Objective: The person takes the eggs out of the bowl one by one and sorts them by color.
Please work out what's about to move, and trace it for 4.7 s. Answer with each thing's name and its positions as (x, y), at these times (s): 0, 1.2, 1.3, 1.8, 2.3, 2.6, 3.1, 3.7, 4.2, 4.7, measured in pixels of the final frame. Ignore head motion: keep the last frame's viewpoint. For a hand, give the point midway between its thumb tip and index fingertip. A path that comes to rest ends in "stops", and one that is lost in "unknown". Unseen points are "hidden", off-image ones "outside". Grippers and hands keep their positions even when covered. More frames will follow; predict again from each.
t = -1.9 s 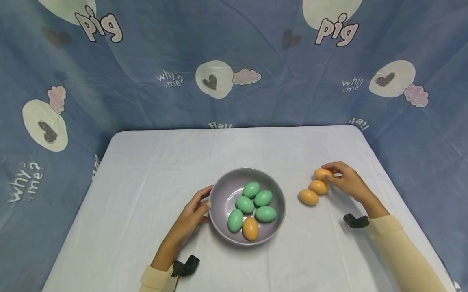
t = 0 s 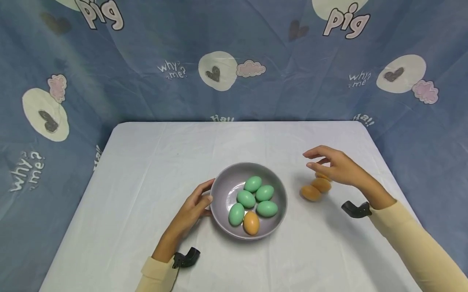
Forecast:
orange egg: (251, 223) (251, 223) (251, 223) (252, 224) (251, 224) (250, 225) (249, 225) (249, 222) (252, 213) (260, 202)
right hand: (298, 161) (244, 214) (244, 215) (247, 222) (245, 226) (243, 228) (244, 228) (245, 225) (247, 217) (254, 203)

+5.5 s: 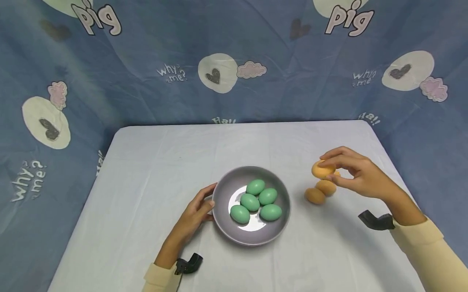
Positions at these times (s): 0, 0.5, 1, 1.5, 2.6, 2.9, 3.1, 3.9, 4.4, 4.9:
orange egg: (323, 170) (344, 161) (337, 163) (333, 166) stops
right hand: (317, 174) (333, 161) (327, 160) (324, 163) (325, 154) (315, 152) (308, 153) (268, 166) (248, 183) (233, 197)

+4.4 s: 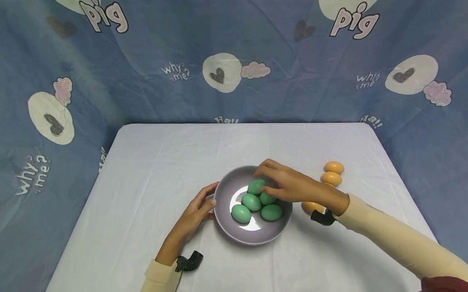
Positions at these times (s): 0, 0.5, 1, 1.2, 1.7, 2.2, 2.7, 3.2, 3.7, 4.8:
green egg: (241, 213) (241, 213) (241, 213) (241, 213) (241, 213) (241, 215) (240, 216) (241, 218) (242, 218) (263, 203)
right hand: (251, 182) (236, 197) (233, 209) (232, 211) (229, 214) (230, 217) (229, 220) (230, 223) (232, 223) (255, 204)

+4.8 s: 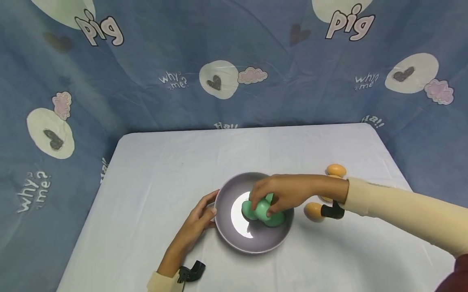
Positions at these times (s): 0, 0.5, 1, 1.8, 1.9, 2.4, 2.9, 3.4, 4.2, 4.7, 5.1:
green egg: (263, 210) (302, 197) (332, 193) (352, 211) (351, 211) (347, 214) (342, 214) (338, 214) stops
right hand: (254, 212) (294, 200) (324, 196) (343, 208) (342, 208) (337, 210) (333, 210) (330, 209) (333, 202) (303, 195) (274, 198)

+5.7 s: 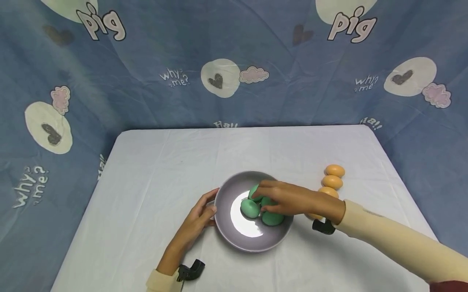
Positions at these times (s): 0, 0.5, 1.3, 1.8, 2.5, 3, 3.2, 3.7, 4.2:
green egg: (249, 208) (249, 208) (249, 211) (248, 212) (250, 212) (256, 208) (260, 206) (274, 200) (303, 188)
right hand: (251, 205) (243, 209) (239, 215) (238, 217) (238, 215) (245, 211) (249, 209) (264, 200) (295, 190)

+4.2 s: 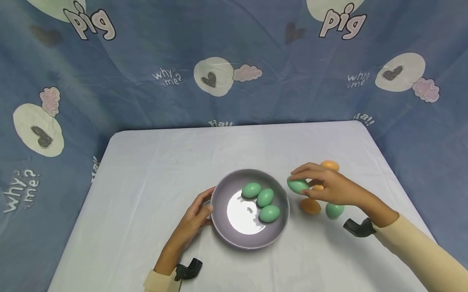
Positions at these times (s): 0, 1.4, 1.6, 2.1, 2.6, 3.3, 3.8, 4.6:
green egg: (298, 185) (346, 190) (345, 191) (345, 193) (346, 195) (348, 197) (348, 197) hidden
right hand: (289, 187) (335, 189) (334, 190) (334, 191) (335, 194) (339, 195) (342, 189) (266, 181)

